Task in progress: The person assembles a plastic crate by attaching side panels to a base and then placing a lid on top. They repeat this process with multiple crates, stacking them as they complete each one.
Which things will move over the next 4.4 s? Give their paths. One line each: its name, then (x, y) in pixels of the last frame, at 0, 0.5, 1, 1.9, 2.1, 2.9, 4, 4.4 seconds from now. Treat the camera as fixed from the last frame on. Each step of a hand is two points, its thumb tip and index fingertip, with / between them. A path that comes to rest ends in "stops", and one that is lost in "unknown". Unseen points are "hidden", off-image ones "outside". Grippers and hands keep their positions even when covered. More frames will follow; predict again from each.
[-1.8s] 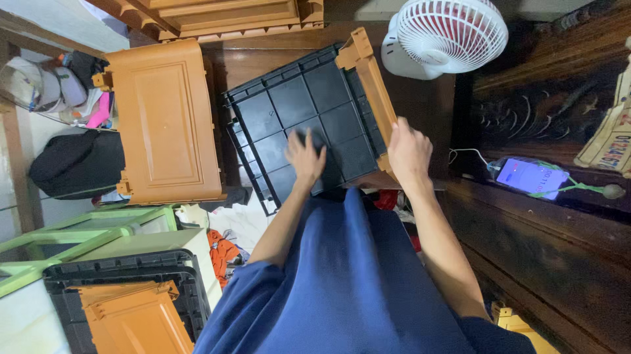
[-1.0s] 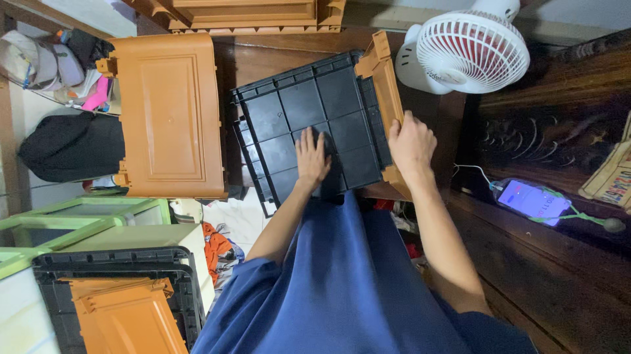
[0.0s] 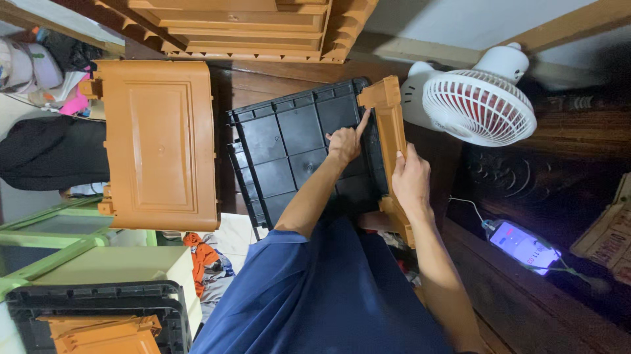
black plastic crate base: (304, 157) (310, 155) (310, 149) (316, 147) stops
orange plastic side panel: (391, 149) (399, 148) (400, 140) (406, 142) stops
left hand: (355, 142)/(367, 108) (368, 111)/(345, 90) (371, 103)/(348, 86) (371, 105)/(357, 88) (370, 104)/(358, 88) (371, 104)/(360, 86) (375, 101)/(355, 85) (375, 105)/(354, 87)
right hand: (401, 153)/(403, 147) (406, 146)/(413, 138) (406, 130)/(407, 132) (411, 128)/(413, 130) (406, 113)/(417, 104) (420, 107)/(425, 92) stops

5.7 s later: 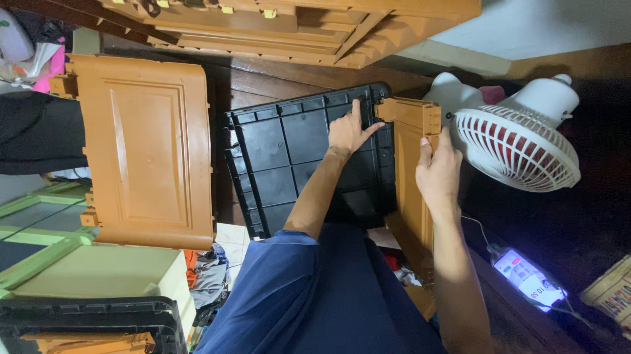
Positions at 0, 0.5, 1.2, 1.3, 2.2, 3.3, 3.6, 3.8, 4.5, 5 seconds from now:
black plastic crate base: (311, 162) (310, 161) (309, 160) (310, 160) (307, 171) (244, 273) (240, 263) (238, 267) (235, 270) (257, 275)
orange plastic side panel: (412, 187) (412, 187) (407, 187) (407, 187) (416, 218) (392, 239) (379, 229) (377, 252) (370, 226) (398, 262)
left hand: (383, 125)/(356, 103) (382, 124)/(354, 102) (379, 120)/(353, 101) (379, 120)/(352, 99) (357, 124)/(360, 114) (326, 219)/(330, 207) (337, 221)/(334, 195) (349, 231)/(328, 195) (344, 232)/(327, 205) (354, 229)/(348, 210)
right hand: (424, 141)/(432, 128) (422, 141)/(432, 128) (415, 139)/(429, 124) (416, 141)/(429, 126) (426, 189)/(435, 173) (410, 280)/(418, 270) (396, 268)/(399, 258) (383, 290)/(391, 282) (384, 282)/(381, 266) (417, 307)/(426, 285)

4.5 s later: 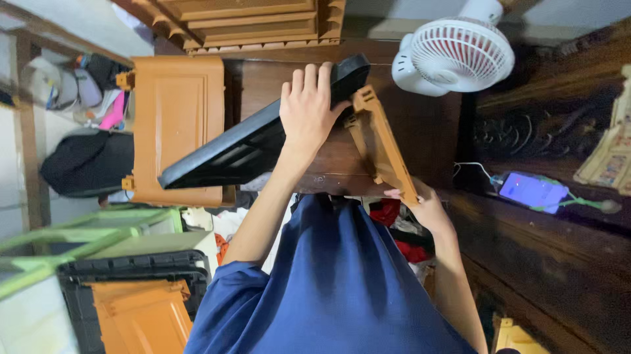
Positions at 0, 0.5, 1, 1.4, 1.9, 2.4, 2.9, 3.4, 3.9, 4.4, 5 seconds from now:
black plastic crate base: (261, 138) (279, 144) (290, 160) (290, 155) (307, 154) (313, 136) (330, 142) (331, 138) (327, 142) stops
orange plastic side panel: (380, 143) (405, 156) (410, 193) (410, 189) (419, 180) (425, 182) (439, 186) stops
left hand: (347, 105)/(328, 65) (356, 102)/(346, 77) (364, 139)/(383, 117) (361, 138)/(381, 113) (382, 133)/(393, 107) (399, 141)/(398, 88) (415, 134)/(420, 94) (403, 131)/(427, 97) (407, 127)/(422, 101) stops
right hand: (399, 193)/(395, 182) (428, 192)/(437, 182) (405, 169)/(419, 160) (412, 163)/(422, 152) (428, 147)/(439, 132) (419, 141)/(434, 128) (435, 142)/(448, 133) (445, 156)/(463, 115) (437, 150)/(449, 157) stops

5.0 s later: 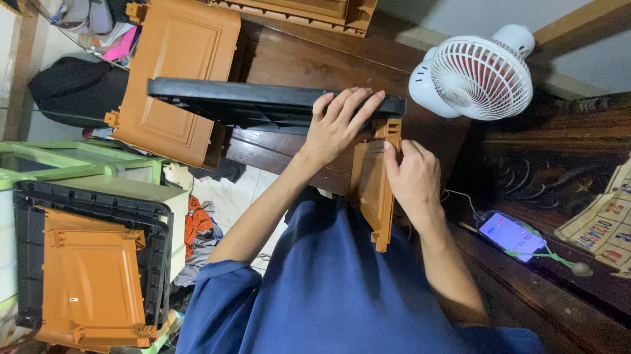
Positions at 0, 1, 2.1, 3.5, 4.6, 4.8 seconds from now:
black plastic crate base: (274, 105) (273, 107) (280, 109) (276, 105) (272, 101) (264, 97)
orange plastic side panel: (377, 184) (376, 183) (377, 183) (377, 177) (371, 153) (372, 147)
left hand: (367, 116)/(380, 90) (371, 118)/(381, 89) (380, 125)/(388, 94) (369, 116)/(382, 81) (327, 82)/(322, 57) (314, 67)/(309, 44)
right hand: (387, 143)/(397, 153) (384, 145)/(398, 140) (387, 132)/(399, 133) (387, 140)/(407, 101) (348, 213)/(364, 198) (357, 191)/(361, 195)

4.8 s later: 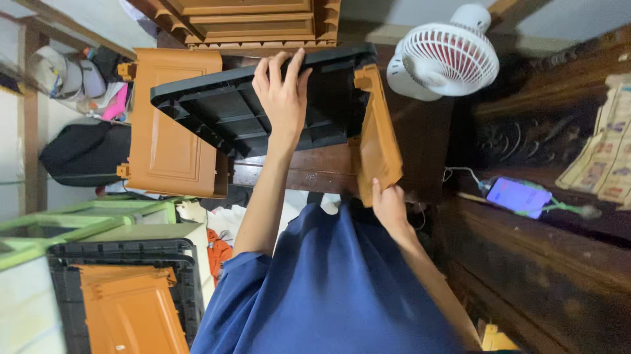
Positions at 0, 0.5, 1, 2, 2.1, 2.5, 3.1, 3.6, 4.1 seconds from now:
black plastic crate base: (268, 106) (298, 143) (310, 151) (313, 141) (312, 140) (309, 137) (316, 146) (310, 140) (308, 134)
orange plastic side panel: (378, 138) (359, 126) (371, 113) (374, 97) (371, 95) (369, 87) (372, 96) (376, 106) (376, 102)
left hand: (308, 70)/(299, 50) (298, 90)/(287, 76) (301, 182)/(285, 167) (370, 182)/(365, 152) (375, 181)/(380, 153) (374, 176)/(386, 155) (287, 189)/(262, 180) (282, 173)/(258, 158) (280, 164)/(260, 146)
right hand: (373, 182)/(377, 186) (379, 167)/(383, 164) (380, 113)/(386, 111) (404, 132)/(404, 128) (402, 131)/(401, 128) (400, 127)/(399, 128) (385, 115)/(392, 103) (387, 121)/(389, 114) (385, 116)/(390, 108)

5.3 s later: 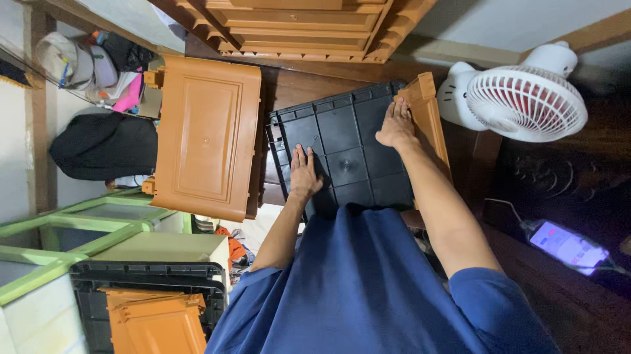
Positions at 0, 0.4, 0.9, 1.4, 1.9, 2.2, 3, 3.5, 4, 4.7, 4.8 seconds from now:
black plastic crate base: (344, 155) (341, 156) (344, 154) (349, 153) (359, 156) (359, 153) (351, 157) (350, 154) (354, 154) (369, 167) (373, 165)
orange plastic side panel: (427, 133) (428, 149) (430, 141) (432, 138) (441, 144) (435, 134) (420, 136) (418, 133) (425, 134) (458, 159) (466, 159)
left hand: (321, 176)/(306, 147) (331, 185)/(324, 159) (347, 203)/(345, 179) (390, 216)/(395, 194) (409, 224)/(416, 198) (416, 215)/(419, 191) (424, 198)/(412, 192) (420, 200)/(412, 193) (426, 199)/(414, 193) (371, 225)/(340, 220) (372, 223)/(342, 216)
right hand: (381, 132)/(395, 100) (377, 190)/(382, 177) (422, 199)/(427, 196) (423, 197)/(433, 195) (425, 212)/(431, 202) (437, 213)/(435, 209) (436, 203)/(431, 202) (432, 199)/(429, 200) (437, 197)/(435, 199) (439, 229)/(441, 221) (439, 229)/(440, 220)

